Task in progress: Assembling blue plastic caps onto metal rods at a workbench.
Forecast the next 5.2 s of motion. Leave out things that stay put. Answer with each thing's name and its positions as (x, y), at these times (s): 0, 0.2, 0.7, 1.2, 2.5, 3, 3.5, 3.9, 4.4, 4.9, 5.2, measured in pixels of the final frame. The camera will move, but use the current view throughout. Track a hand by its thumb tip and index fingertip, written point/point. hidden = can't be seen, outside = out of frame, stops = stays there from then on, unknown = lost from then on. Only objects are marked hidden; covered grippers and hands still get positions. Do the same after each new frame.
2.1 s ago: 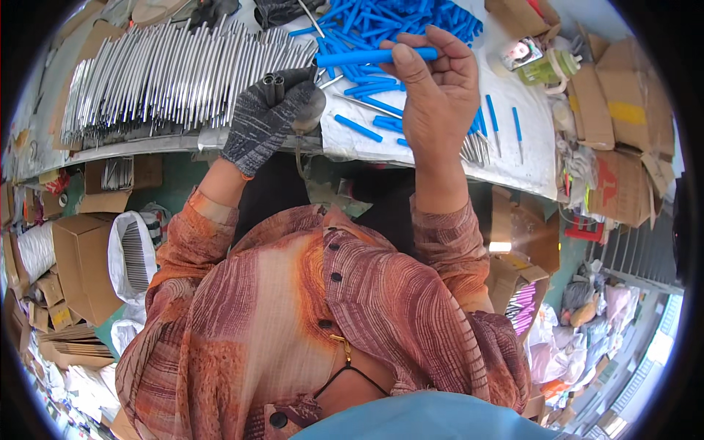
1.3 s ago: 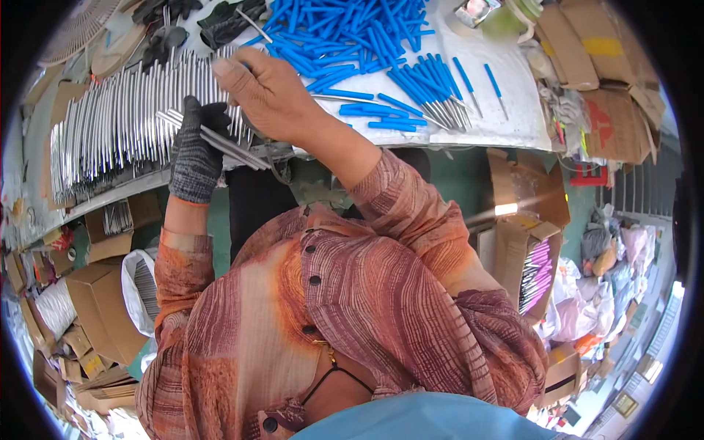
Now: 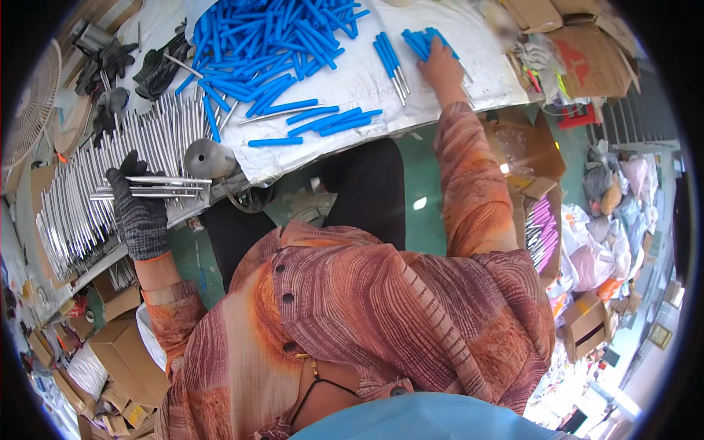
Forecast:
small bundle of metal rods: (152, 188) (148, 187) (139, 193) (153, 190) (158, 158) (155, 193) (139, 189) (166, 161) (177, 158) (152, 190) (144, 193)
blue plastic cap: hidden hidden (308, 102) (282, 85) hidden hidden hidden hidden hidden hidden hidden
blue plastic cap: hidden hidden hidden hidden hidden hidden (320, 106) (278, 62) (167, 101) (167, 161) hidden
metal rod: hidden hidden (153, 171) (174, 158) hidden hidden hidden hidden hidden hidden hidden
metal rod: hidden hidden hidden hidden hidden hidden (150, 172) (180, 133) (189, 131) (180, 174) hidden
left hand: (109, 172)/(132, 156) (104, 177)/(124, 157) (103, 177)/(121, 158) (159, 144)/(156, 127) (190, 155)/(189, 141) (122, 175)/(148, 158) (116, 166)/(134, 150) (181, 142)/(182, 124) (191, 153)/(186, 136) (153, 162)/(165, 148) (116, 168)/(146, 155)
right hand: (422, 61)/(436, 38) (419, 57)/(433, 37) (321, 111)/(315, 95) (289, 107)/(293, 91) (124, 144)/(141, 141) (204, 53)/(219, 38) (336, 104)/(330, 95) (277, 82)/(281, 78) (163, 118)/(168, 31) (145, 138)/(150, 146) (139, 166)/(151, 147)

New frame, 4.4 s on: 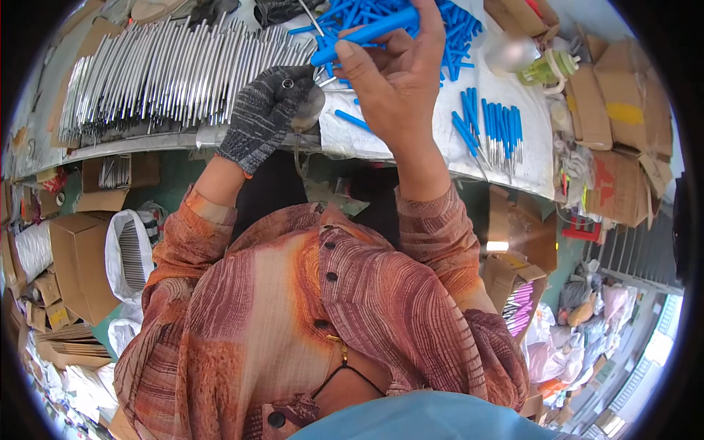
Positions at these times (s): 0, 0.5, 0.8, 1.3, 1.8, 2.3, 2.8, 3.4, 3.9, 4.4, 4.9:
small bundle of metal rods: (287, 85) (243, 97) (232, 94) hidden hidden hidden hidden hidden hidden hidden hidden
large bundle of metal rods: hidden hidden hidden hidden hidden hidden hidden (292, 40) (285, 46) (293, 51) (302, 50)
blue plastic cap: (365, 35) (306, 79) hidden hidden hidden hidden hidden hidden hidden hidden hidden
blue plastic cap: (407, 123) (407, 123) (407, 123) (407, 123) (391, 107) (379, 34) (313, 71) (414, 128) (438, 146) stops
metal rod: (315, 70) (310, 97) hidden hidden hidden hidden hidden hidden hidden hidden hidden
metal rod: hidden hidden hidden (222, 90) (288, 84) (315, 67) (308, 92) (424, 134) (460, 153) stops
left hand: (305, 89)/(307, 73) (267, 72)/(277, 69) (226, 52)/(255, 64) (191, 57)/(227, 59) (297, 59)/(302, 50) (303, 90)/(307, 74) (291, 66)/(287, 55) (305, 81)/(296, 36) (299, 78)/(298, 38) (307, 86)/(299, 37) (302, 60)/(301, 40)
right hand: (354, 44)/outside (308, 45)/(297, 56) (288, 62)/(295, 57) (395, 36)/(402, 35) (404, 121)/(398, 102) (360, 38)/(422, 5) (310, 43)/(304, 46) (443, 78)/(452, 82) (377, 81)/(386, 62) (354, 95)/(351, 96) (394, 120)/(399, 113)

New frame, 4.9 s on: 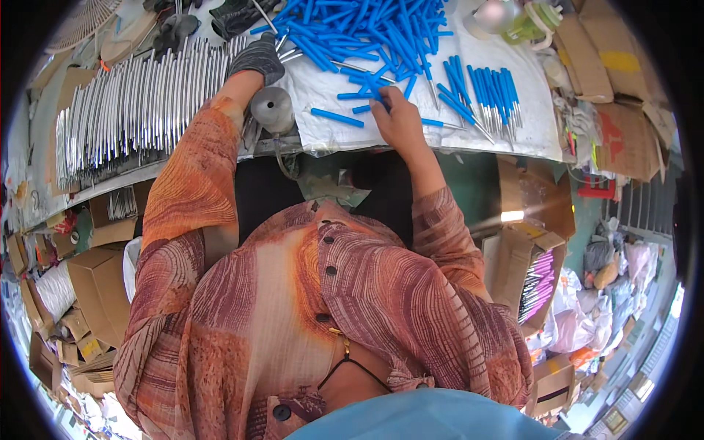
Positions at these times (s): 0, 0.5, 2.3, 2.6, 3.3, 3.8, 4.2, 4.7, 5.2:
large bundle of metal rods: (269, 53) (250, 49) (358, 75) (346, 76) (285, 90) (208, 108) (214, 113) (236, 98) (240, 99)
blue plastic cap: (376, 93) (370, 81) (384, 84) (419, 68) (282, 53) (334, 41) (287, 69) (292, 62) (298, 23)
metal rod: hidden hidden hidden (400, 68) (348, 71) (292, 80) (284, 68) (267, 72) (266, 69)
left hand: (272, 63)/(267, 42) (254, 56)/(241, 28) (377, 88)/(367, 58) (364, 67)/(353, 58) (270, 54)/(289, 47) (195, 81)/(204, 75) (213, 90)/(218, 77) (254, 81)/(256, 67) (257, 81)/(259, 70)
right hand: (374, 104)/(379, 96) (362, 94)/(365, 89) (376, 91)/(379, 87) (395, 73)/(397, 64) (269, 82)/(297, 78) (308, 48)/(300, 51) (272, 84)/(280, 77) (305, 52)/(296, 57) outside

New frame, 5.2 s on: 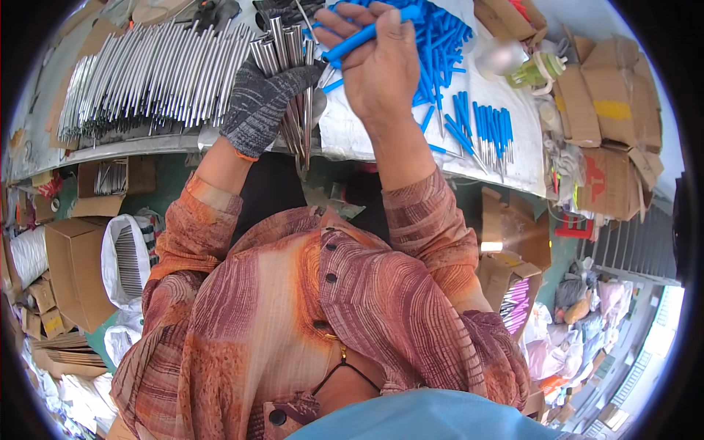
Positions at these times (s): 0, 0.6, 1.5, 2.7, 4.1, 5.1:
large bundle of metal rods: (290, 86) (274, 101) (231, 97) (284, 94) (249, 109) (244, 103)
blue plastic cap: (436, 148) (436, 148) (436, 148) (436, 148) (417, 144) (451, 135)
blue plastic cap: (368, 34) (318, 68) hidden hidden hidden hidden
blue plastic cap: (427, 119) (427, 119) (422, 121) (373, 77) hidden hidden
metal rod: (321, 66) (312, 92) hidden hidden hidden hidden
left hand: (312, 74)/(313, 65) (266, 68)/(281, 68) (221, 67)/(223, 63) (306, 78)/(309, 67) (242, 80)/(244, 74) (234, 70)/(240, 67)
right hand: (403, 11)/(378, 9) (321, 20)/(300, 37) (420, 127)/(431, 116) (412, 92)/(422, 74) (422, 148)/(422, 135) (485, 118)/(495, 115)

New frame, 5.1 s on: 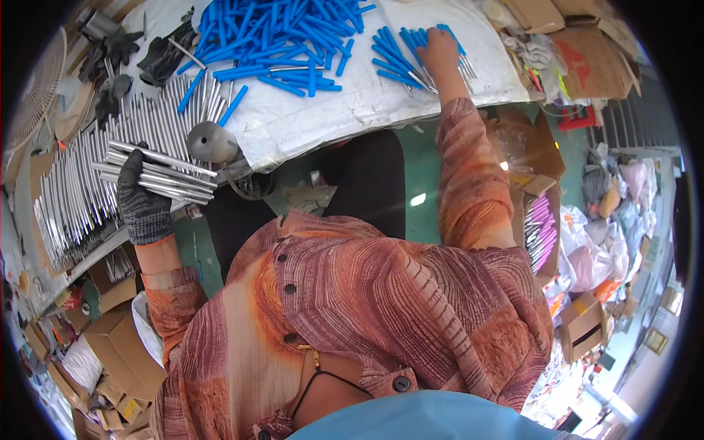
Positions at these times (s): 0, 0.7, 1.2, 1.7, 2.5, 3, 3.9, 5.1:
large bundle of metal rods: (160, 174) (143, 176) (143, 164) (166, 154) (171, 169) (150, 178) (164, 151) (166, 170)
bunch of blue-capped rods: (444, 57) (428, 57) stops
blue plastic cap: hidden (323, 50) (239, 76) (188, 79) (167, 100) hidden hidden hidden
blue plastic cap: hidden hidden hidden hidden (304, 66) (327, 49) (193, 106) hidden
metal rod: hidden (153, 155) (163, 138) (184, 116) hidden hidden hidden hidden
metal rod: hidden hidden hidden hidden hidden (164, 154) (185, 114) hidden
left hand: (134, 156)/(139, 147) (121, 169)/(123, 157) (162, 141)/(149, 139) (186, 136)/(176, 124) (145, 149)/(155, 139) (129, 162)/(132, 151) (188, 135)/(179, 125) (142, 146)/(143, 141)
right hand: (420, 43)/(430, 34) (334, 72)/(325, 68) (239, 72)/(253, 32) (186, 62)/(205, 21) (151, 120)/(163, 124) (341, 53)/(346, 35) (230, 81)/(242, 49) (339, 34)/(356, 19)

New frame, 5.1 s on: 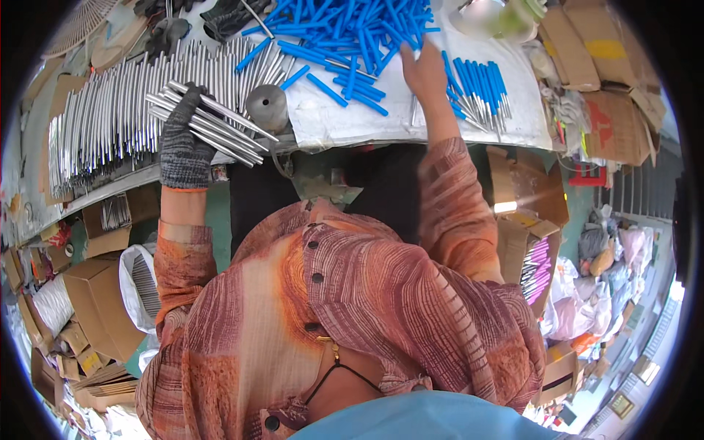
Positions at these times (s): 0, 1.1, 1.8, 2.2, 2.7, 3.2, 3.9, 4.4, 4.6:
large bundle of metal rods: (209, 124) (229, 101) (223, 135) (214, 133) (200, 121) (184, 113) (224, 106) (217, 128) (209, 130)
blue plastic cap: (411, 42) (303, 40) hidden hidden hidden hidden hidden hidden hidden
blue plastic cap: hidden hidden hidden hidden (353, 60) (323, 56) (233, 54) hidden hidden
metal rod: hidden hidden hidden hidden (217, 108) (205, 87) (248, 77) hidden hidden
left hand: (192, 93)/(193, 89) (254, 93)/(250, 86) (198, 98)/(210, 91) (194, 101)/(198, 93) (181, 93)/(185, 88) (190, 89)/(186, 77) (248, 97)/(246, 86) (193, 93)/(198, 85) (187, 98)/(190, 90)
right hand: (403, 45)/(420, 36) (340, 20)/(352, 6) (232, 69)/(230, 91) (394, 68)/(405, 52) (347, 75)/(359, 52) (321, 50)/(342, 24) (241, 53)/outside (223, 75)/(226, 79) (338, 13)/(351, 4)

